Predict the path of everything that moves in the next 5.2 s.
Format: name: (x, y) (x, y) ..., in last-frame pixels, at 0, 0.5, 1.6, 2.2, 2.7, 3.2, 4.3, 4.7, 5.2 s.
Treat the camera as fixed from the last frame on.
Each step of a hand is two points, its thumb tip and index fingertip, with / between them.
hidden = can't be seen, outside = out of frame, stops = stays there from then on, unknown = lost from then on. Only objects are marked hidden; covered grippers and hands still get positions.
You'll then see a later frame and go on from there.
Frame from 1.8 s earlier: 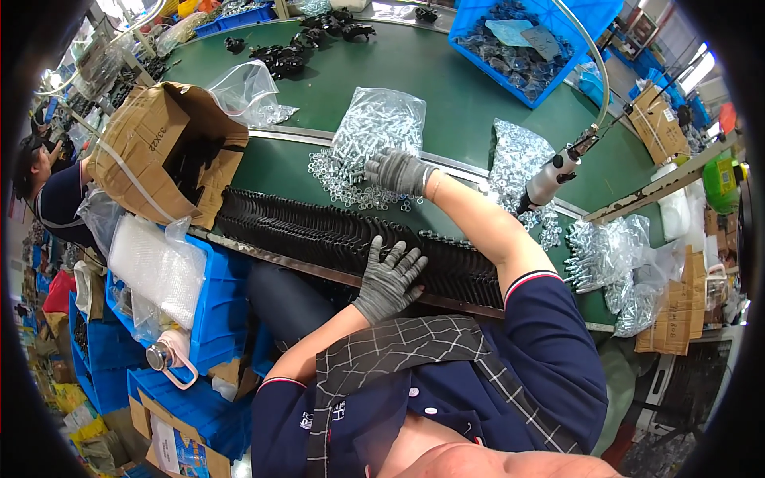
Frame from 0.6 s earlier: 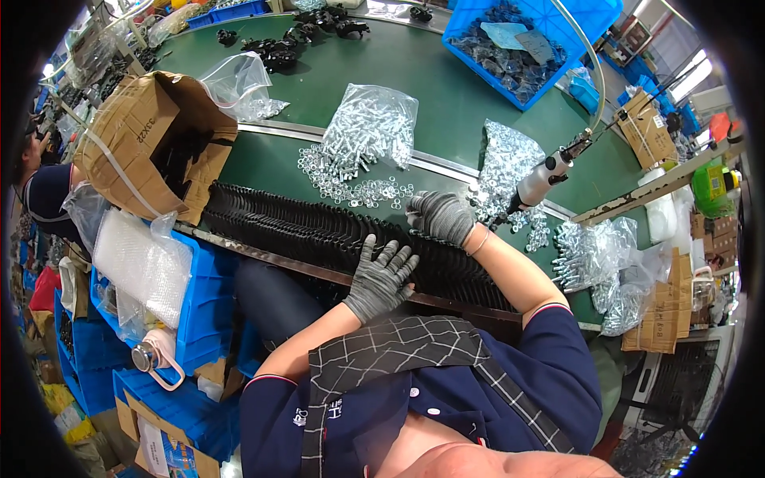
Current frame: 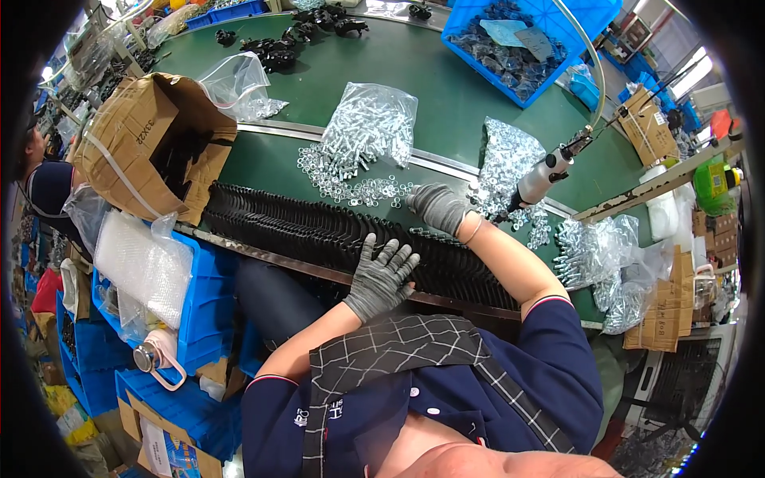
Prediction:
silver bolt: (410, 201) (396, 227) hidden hidden hidden hidden hidden hidden hidden
silver bolt: hidden hidden hidden hidden (361, 172) (403, 201) hidden hidden hidden
right hand: (411, 208)/(412, 203) (401, 229)/(401, 223) (394, 232)/(396, 214) (383, 227)/(391, 211) (372, 173)/(371, 158) (409, 209)/(408, 206) (385, 229)/(391, 216) stops

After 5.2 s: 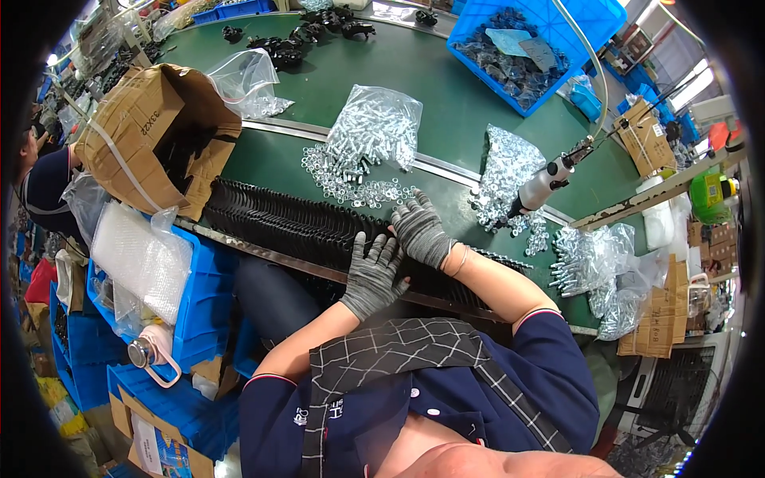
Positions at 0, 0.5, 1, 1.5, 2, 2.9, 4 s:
silver bolt: hidden hidden (398, 204) (398, 202) (389, 220) hidden hidden
right hand: (392, 232)/(397, 215) (363, 168)/(370, 164) (396, 204)/(395, 203) (403, 209)/(400, 205) (390, 231)/(390, 223) (383, 234)/(388, 217) (401, 196)/(399, 194)

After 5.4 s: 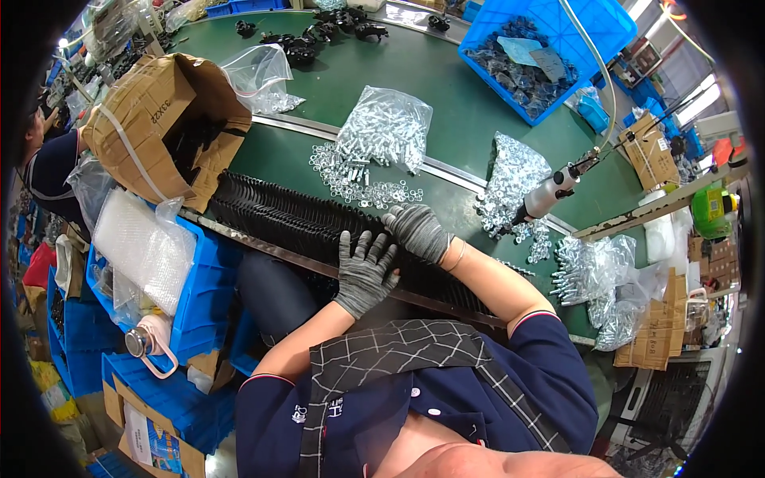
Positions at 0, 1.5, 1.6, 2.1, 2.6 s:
silver bolt: hidden hidden (363, 175) (411, 197) (409, 202)
right hand: (388, 230)/(391, 222) (370, 188)/(372, 181) (369, 181)/(369, 177) (413, 197)/(411, 195) (408, 208)/(409, 204)

